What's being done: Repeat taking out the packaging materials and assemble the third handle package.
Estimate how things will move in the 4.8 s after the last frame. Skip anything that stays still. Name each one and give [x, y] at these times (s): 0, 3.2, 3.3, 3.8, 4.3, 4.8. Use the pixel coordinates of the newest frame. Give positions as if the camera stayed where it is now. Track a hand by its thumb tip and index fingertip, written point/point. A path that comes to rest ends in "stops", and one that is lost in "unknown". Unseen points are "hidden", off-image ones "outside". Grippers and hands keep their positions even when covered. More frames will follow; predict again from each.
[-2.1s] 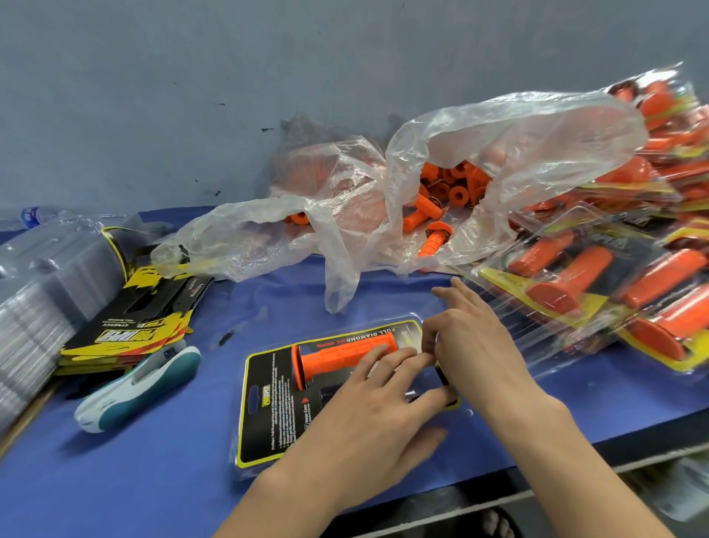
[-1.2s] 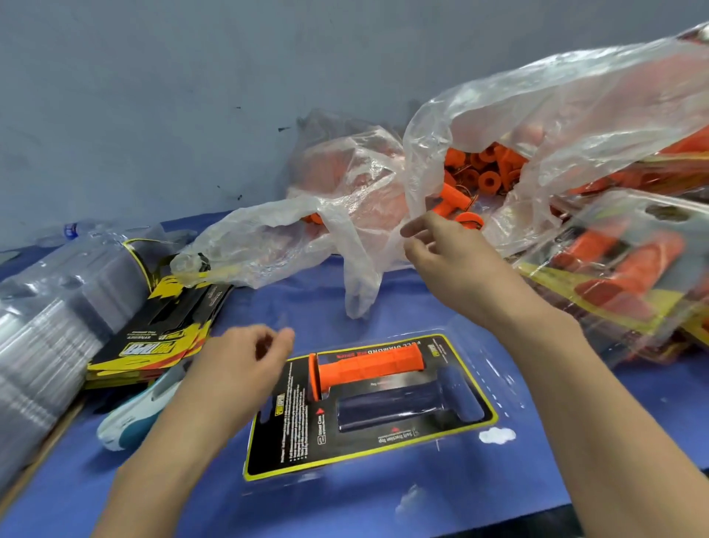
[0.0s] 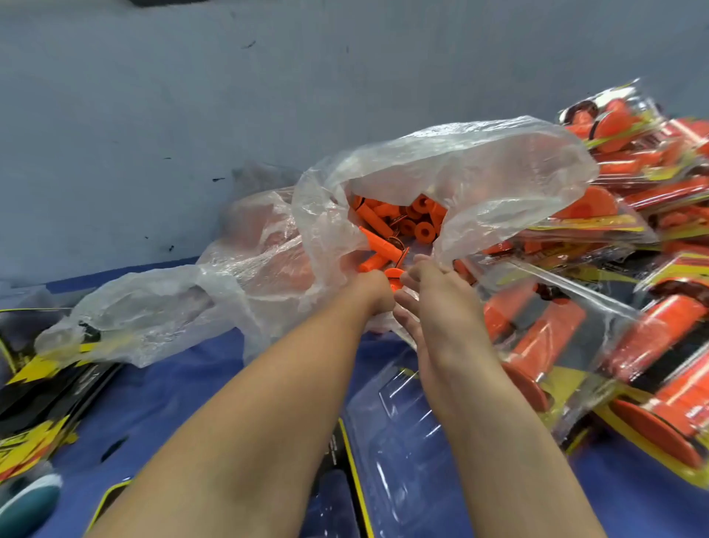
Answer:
orange handle grip: [392, 281] [70, 467] [122, 412] [137, 415] [169, 435] [287, 521]
left hand: [389, 300]/[385, 299] [54, 469]/[158, 399] [125, 454]/[165, 396] [169, 439]/[183, 384] [171, 486]/[201, 409] outside/[309, 473]
right hand: [411, 265]/[406, 252] [139, 424]/[170, 403] [169, 401]/[193, 383] [154, 416]/[191, 357] [270, 367]/[242, 367] [319, 352]/[302, 326]

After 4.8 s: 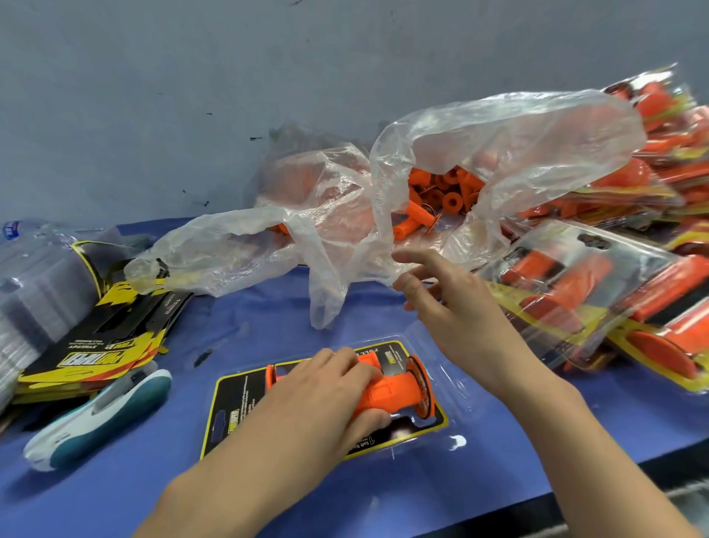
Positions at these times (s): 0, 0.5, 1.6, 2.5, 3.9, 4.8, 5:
clear blister package with black and yellow card: [323, 404] [331, 413] [284, 391] [271, 391] [297, 370] [306, 380] [307, 380]
orange handle grip: [382, 395] [382, 409] [326, 394] [296, 408] [295, 389] [307, 395] [307, 394]
left hand: [399, 405]/[394, 366] [387, 404]/[386, 366] [143, 381]/[167, 390] [320, 439]/[321, 440] [333, 435]/[338, 428] [324, 444]/[316, 457] [339, 446]/[325, 451]
right hand: [403, 277]/[388, 256] [447, 285]/[435, 256] [371, 440]/[346, 418] [352, 451]/[361, 447] [358, 417]/[357, 420] [376, 405]/[376, 411] [352, 444]/[358, 421]

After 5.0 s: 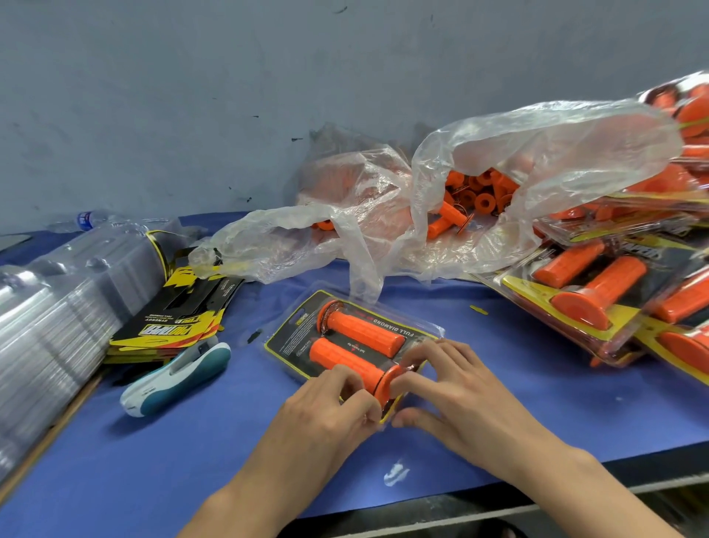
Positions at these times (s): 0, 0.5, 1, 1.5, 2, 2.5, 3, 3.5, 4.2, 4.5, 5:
clear blister package with black and yellow card: [352, 355] [350, 348] [377, 343] [368, 375] [391, 394] [409, 370] [387, 343] [373, 345] [343, 349] [344, 374] [340, 362]
orange handle grip: [352, 367] [367, 364] [409, 350] [401, 351] [397, 354] [376, 341] [349, 337] [339, 335] [319, 329] [342, 330] [345, 330]
left hand: [379, 412]/[367, 416] [377, 392]/[374, 398] [326, 386]/[318, 393] [314, 426]/[323, 405] [389, 483]/[382, 451] [318, 421]/[326, 395] [328, 388]/[329, 387] [314, 391]/[299, 403] [292, 388]/[293, 385] [289, 369]/[286, 374] [366, 456]/[365, 424]
right hand: [390, 412]/[396, 393] [405, 428]/[411, 404] [461, 384]/[467, 368] [436, 394]/[411, 392] [410, 356]/[400, 359] [390, 322]/[370, 321] [365, 425]/[352, 401] [392, 382]/[393, 392] [413, 386]/[421, 398] [401, 403]/[388, 384] [398, 409]/[375, 392]

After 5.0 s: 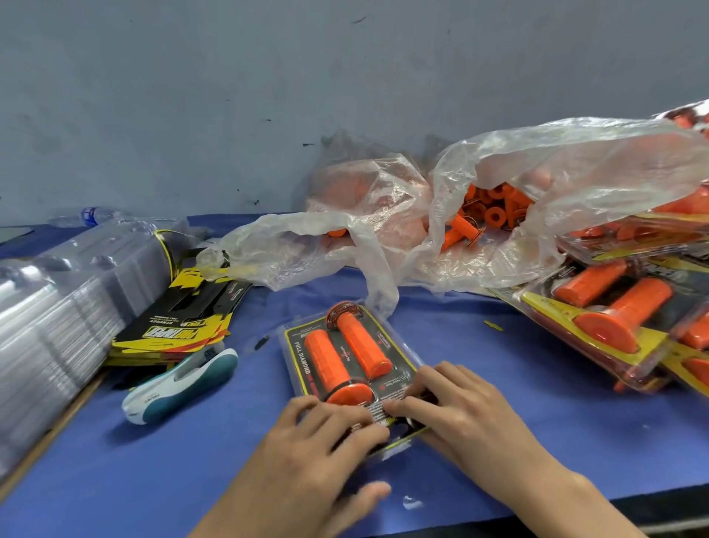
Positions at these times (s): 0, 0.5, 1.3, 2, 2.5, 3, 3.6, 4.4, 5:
clear blister package with black and yellow card: [356, 377] [355, 413] [362, 359] [357, 359] [358, 354] [362, 363] [358, 357] [371, 359] [374, 355]
orange handle grip: [361, 343] [391, 379] [387, 371] [386, 373] [387, 370] [383, 380] [378, 373] [389, 378] [390, 372]
teal and white stapler: [181, 385] [181, 385] [181, 385] [181, 385] [181, 385] [181, 385] [181, 385] [186, 381] [318, 456]
left hand: [384, 480]/[382, 444] [288, 470]/[309, 469] [308, 389]/[311, 395] [363, 394]/[361, 402] [359, 385]/[356, 392] [337, 391]/[346, 395] [341, 393]/[355, 392] [222, 391]/[190, 363] [349, 391]/[364, 439]
right hand: [414, 429]/[392, 411] [403, 421]/[403, 424] [401, 389]/[409, 394] [443, 410]/[448, 387] [446, 395]/[450, 402] [439, 405]/[443, 396] [406, 432]/[405, 402] [412, 417]/[384, 397] [411, 411]/[382, 388]

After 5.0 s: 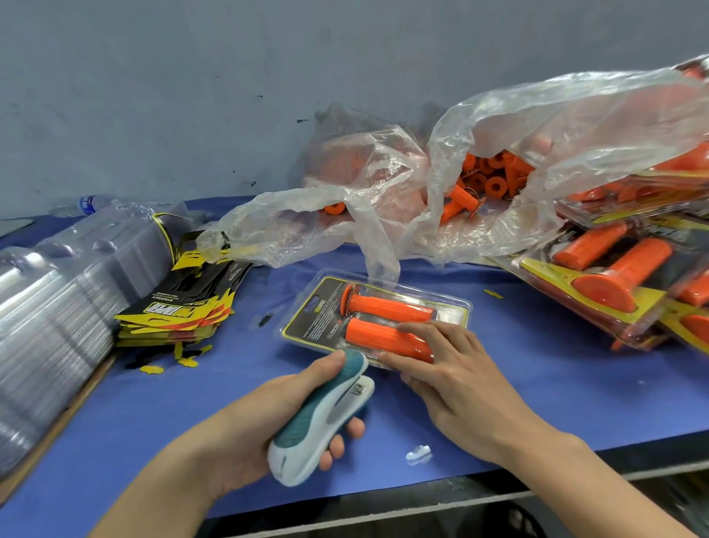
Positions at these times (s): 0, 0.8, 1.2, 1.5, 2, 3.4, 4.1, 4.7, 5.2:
clear blister package with black and yellow card: [374, 325] [373, 326] [370, 327] [370, 323] [382, 327] [413, 325] [378, 329] [351, 323] [350, 334]
orange handle grip: [391, 341] [388, 343] [383, 341] [383, 337] [413, 333] [369, 310] [348, 312] [324, 304] [324, 309]
teal and white stapler: [322, 417] [348, 397] [349, 402] [344, 397] [205, 360] [192, 375] stops
left hand: [351, 357]/[367, 403] [375, 340]/[385, 385] [374, 343]/[383, 389] [370, 338]/[381, 389] [235, 358]/[192, 345] [329, 350]/[344, 364] [293, 350]/[291, 370] [293, 324]/[293, 314] [358, 384]/[360, 387]
right hand: [412, 375]/[384, 356] [407, 380]/[400, 373] [387, 377]/[374, 344] [378, 377]/[370, 338] [458, 371]/[421, 358] [341, 352]/[338, 330] [428, 372]/[413, 366] [431, 355]/[426, 354] [410, 288]/[443, 271]

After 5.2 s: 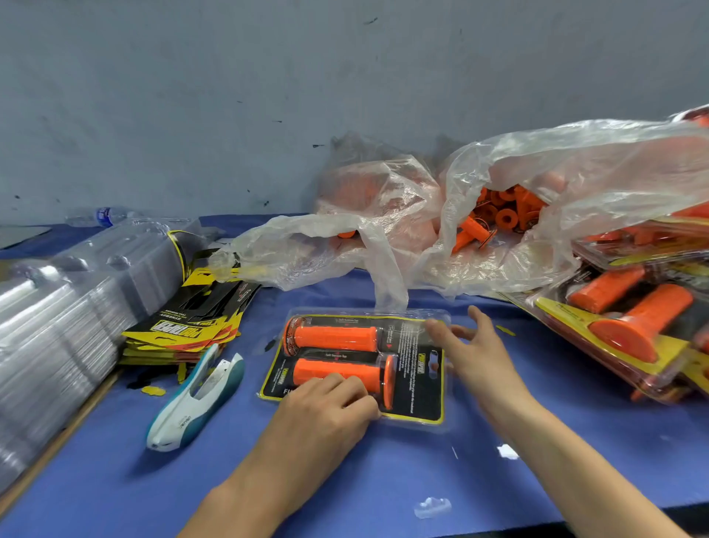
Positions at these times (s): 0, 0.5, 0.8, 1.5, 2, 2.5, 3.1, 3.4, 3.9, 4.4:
clear blister package with black and yellow card: [359, 366] [363, 368] [360, 364] [365, 360] [361, 355] [361, 352] [359, 350] [363, 347] stops
orange handle grip: [333, 338] [339, 337] [343, 332] [350, 331] [348, 327] [347, 328] [345, 323] [350, 321] stops
teal and white stapler: [196, 400] [196, 400] [196, 400] [196, 400] [196, 400] [203, 400] [346, 441] [362, 433] [370, 423] [369, 424]
left hand: [366, 421]/[368, 425] [368, 412]/[373, 416] [362, 399]/[358, 406] [404, 399]/[401, 397] [411, 401]/[399, 398] [240, 393]/[198, 374] [377, 384]/[385, 447] [393, 372]/[402, 423] stops
right hand: [423, 322]/[456, 305] [416, 324]/[417, 316] [434, 324]/[435, 347] [440, 338]/[438, 329] [415, 412]/[417, 402] [416, 410]/[408, 406] [408, 409]/[400, 402] [411, 406]/[399, 399] [406, 408]/[403, 402] [408, 418]/[394, 377]

